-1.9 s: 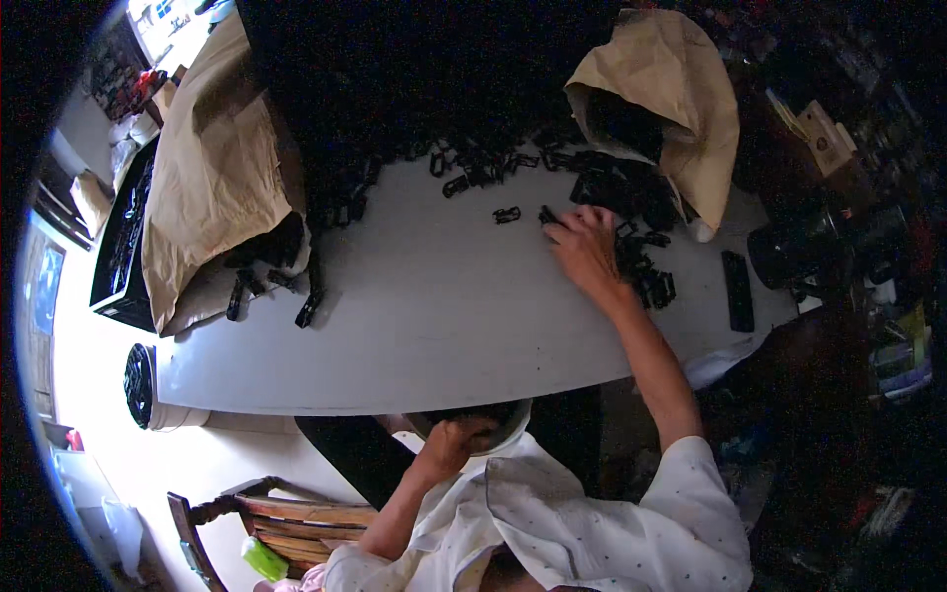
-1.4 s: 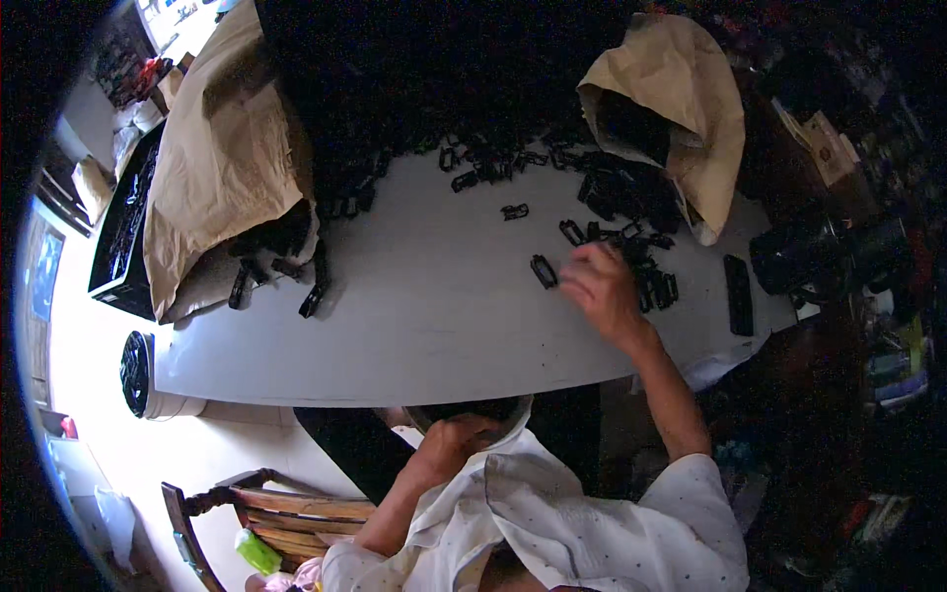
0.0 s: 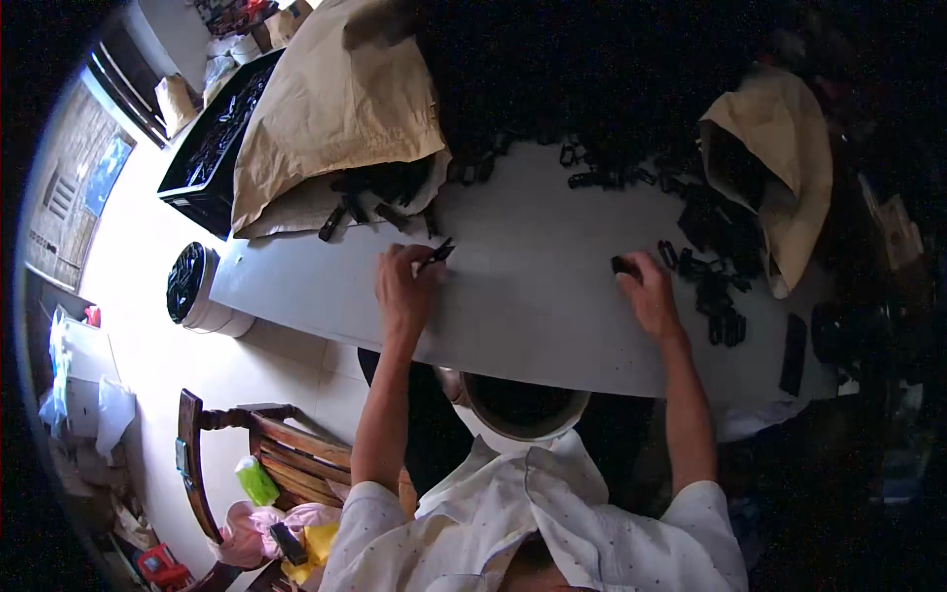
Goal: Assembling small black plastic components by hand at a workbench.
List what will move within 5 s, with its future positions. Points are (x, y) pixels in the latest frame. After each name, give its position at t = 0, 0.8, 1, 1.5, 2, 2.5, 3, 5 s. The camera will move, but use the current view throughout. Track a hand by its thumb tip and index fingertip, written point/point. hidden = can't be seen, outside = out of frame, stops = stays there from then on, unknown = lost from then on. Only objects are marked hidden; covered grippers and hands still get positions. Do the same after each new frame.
black plastic buckle frame: (624, 266) (561, 329) (555, 335) (558, 355) hidden hidden hidden hidden
black plastic lever piece: (438, 255) (544, 331) (544, 333) (546, 350) hidden hidden hidden hidden
bunch of black plastic buckle parts: (604, 172) (604, 172) (604, 172) (604, 172) (604, 172) (593, 179) (615, 250) (625, 259)
black plastic slotted clip: hidden hidden hidden hidden hidden hidden (545, 255) (518, 251)
left hand: (435, 264)/(430, 251) (535, 318)/(552, 316) (535, 320)/(552, 314) (549, 353)/(554, 329) (534, 420)/(539, 411) (549, 291)/(565, 282) (542, 271)/(558, 257) (644, 351)/(642, 351)
right hand: (621, 272)/(621, 265) (567, 340)/(568, 317) (566, 347)/(566, 323) (554, 367)/(565, 342) (580, 313)/(577, 296) (592, 184)/(586, 160) (611, 273)/(603, 244) (772, 389)/(769, 379)

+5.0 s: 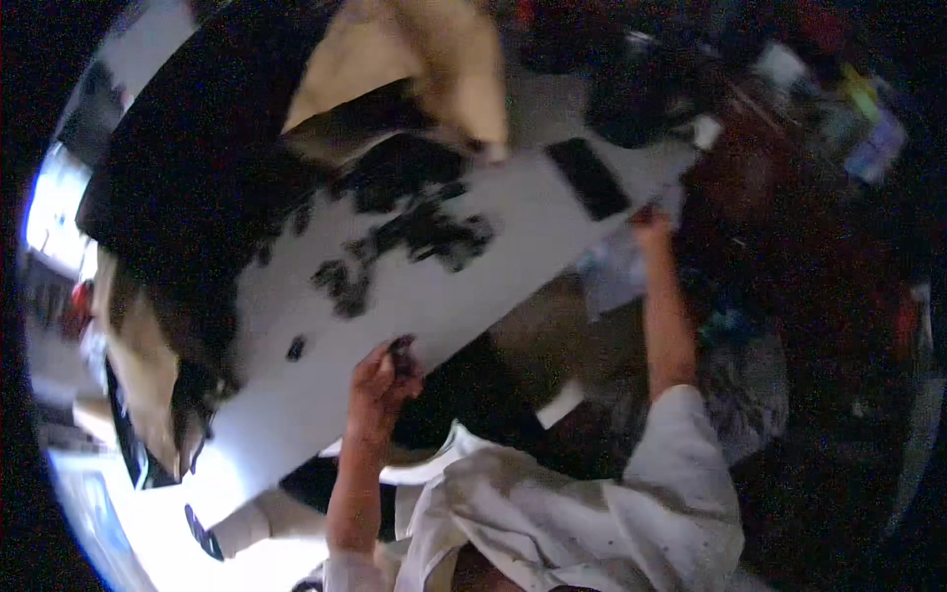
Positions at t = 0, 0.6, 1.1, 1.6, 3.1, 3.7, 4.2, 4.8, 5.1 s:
black plastic slotted clip: (296, 348) (296, 348) (308, 352) (320, 368) (305, 397) stops
black plastic buckle frame: (401, 357) (383, 384) (376, 324) (383, 317) stops
left hand: (373, 363)/(389, 355) (380, 387)/(375, 357) (285, 377)/(280, 365) (297, 390)/(290, 380) (308, 367)/(301, 351) (316, 310)/(321, 297) (304, 322)/(303, 318) (297, 298)/(298, 295) (317, 288)/(313, 281)
right hand: (626, 202)/(615, 198) (402, 367)/(394, 348) (393, 326)/(379, 314) (307, 370)/(310, 376) (361, 313)/(353, 309) (354, 292)/(345, 281) (315, 310)/(307, 296) (333, 328)/(321, 328) (341, 314)/(325, 307)

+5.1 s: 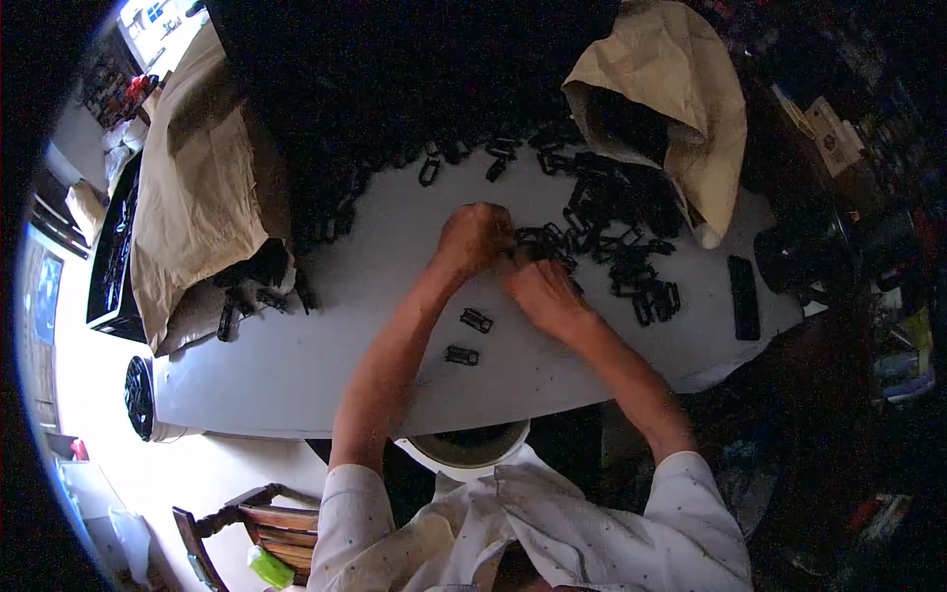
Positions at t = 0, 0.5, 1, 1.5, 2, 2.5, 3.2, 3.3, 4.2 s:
black plastic slotted clip: hidden (490, 272) (474, 285) stops
black plastic buckle frame: hidden hidden hidden (490, 210) (478, 199) (456, 217) stops
black plastic slotted clip: hidden hidden (559, 222) (537, 275) (533, 290) (536, 296) (529, 303) stops
black plastic buckle frame: hidden hidden (530, 235) (523, 231) (514, 221) stops
black plastic slotted clip: hidden hidden hidden hidden hidden hidden (526, 250) (522, 251) (538, 271)
left hand: (506, 241)/(503, 231) (485, 259)/(483, 256) (467, 252)/(467, 246) (498, 236)/(501, 230) (457, 206)/(465, 193) (445, 229)/(455, 201) (515, 247)/(511, 236) (508, 249)/(506, 240) (506, 256)/(516, 254)
right hand: (521, 285)/(508, 267) (504, 289)/(503, 285) (559, 227)/(563, 217) (539, 282)/(539, 260) (534, 309)/(535, 287) (534, 311)/(539, 294) (552, 256)/(544, 239) (548, 254)/(543, 237) (532, 282)/(545, 256)

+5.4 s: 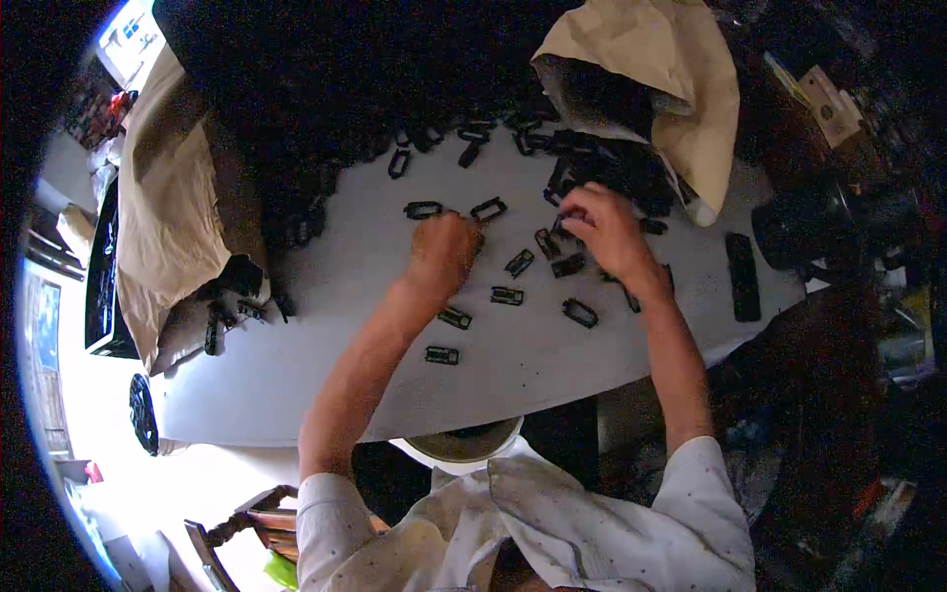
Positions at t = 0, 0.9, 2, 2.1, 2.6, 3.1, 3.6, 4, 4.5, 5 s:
black plastic buckle frame: (579, 312) (579, 312) (579, 312) (579, 312) (575, 308) (572, 303) (561, 342) (553, 323) (565, 322) (574, 319)
black plastic slotted clip: hidden hidden (522, 361) (522, 364) (503, 343) (516, 343) (516, 352) stops
black plastic slotted clip: hidden (563, 272) (535, 351) (535, 353) (550, 342) (550, 342) (549, 340) hidden hidden hidden
handful of black plastic lever pieces: hidden hidden hidden hidden hidden hidden hidden hidden (233, 275) (274, 314)
left hand: (461, 245)/(460, 240) (510, 270)/(518, 263) (507, 356)/(511, 355) (501, 348)/(504, 346) (495, 349)/(503, 337) (502, 346)/(511, 327) (468, 368)/(476, 345) (317, 364)/(312, 347) (254, 257)/(234, 242) (295, 334)/(274, 306)
right hand: (569, 224)/(567, 210) (567, 276)/(578, 258) (544, 359)/(544, 351) (552, 345)/(549, 340) (546, 330)/(538, 321) (575, 310)/(573, 290) (555, 349)/(571, 337) (557, 333)/(568, 323) (571, 334)/(580, 311) (583, 331)/(592, 309)

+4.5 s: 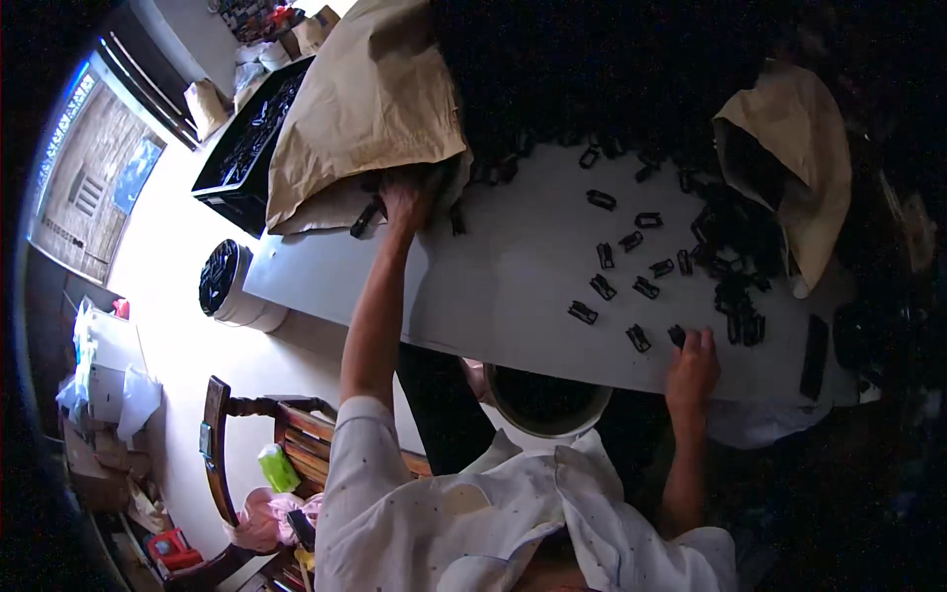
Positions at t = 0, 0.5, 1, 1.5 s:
black plastic buckle frame: (678, 336) (685, 337) (689, 335) (704, 335)
handful of black plastic lever pieces: (407, 184) (441, 227) (494, 244) (475, 245)
left hand: (434, 178)/(421, 158) (452, 252)/(446, 220) (528, 243)/(534, 219) (551, 241)/(560, 236)
right hand: (677, 350)/(690, 333) (686, 352)/(700, 335) (691, 350)/(704, 335) (699, 345)/(708, 330)

